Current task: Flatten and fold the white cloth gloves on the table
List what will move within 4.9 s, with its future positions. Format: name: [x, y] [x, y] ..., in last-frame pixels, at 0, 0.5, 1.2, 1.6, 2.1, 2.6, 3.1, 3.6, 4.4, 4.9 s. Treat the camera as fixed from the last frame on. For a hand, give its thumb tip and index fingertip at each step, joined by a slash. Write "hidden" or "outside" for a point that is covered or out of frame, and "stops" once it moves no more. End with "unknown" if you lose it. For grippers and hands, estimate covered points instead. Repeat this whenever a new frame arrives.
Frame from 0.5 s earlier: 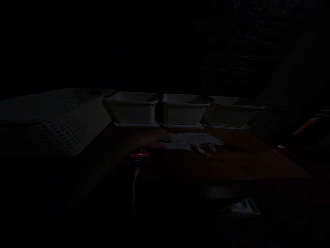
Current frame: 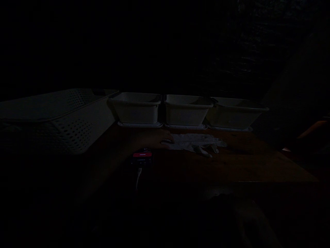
right hand: [258, 233]/outside outside unknown

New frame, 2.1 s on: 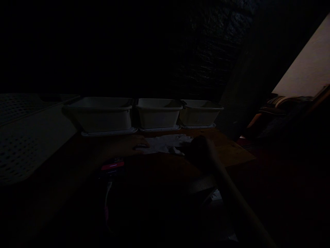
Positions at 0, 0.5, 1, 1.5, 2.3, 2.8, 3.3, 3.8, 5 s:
right hand: [194, 145]/[194, 145] [194, 144]/[196, 143] [190, 144]/[194, 145] [188, 144]/[195, 147] [189, 144]/[197, 146] [185, 150]/[185, 147] [185, 153]/[187, 156] [190, 150]/[188, 150] [192, 148]/[189, 147]

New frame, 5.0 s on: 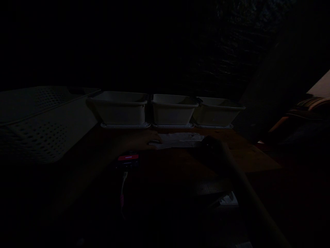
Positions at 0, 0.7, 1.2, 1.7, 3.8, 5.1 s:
right hand: [206, 148]/[202, 147] [199, 149]/[198, 149] [196, 151]/[198, 151] [198, 153]/[199, 151] [201, 149]/[199, 149] [178, 167]/[172, 153]

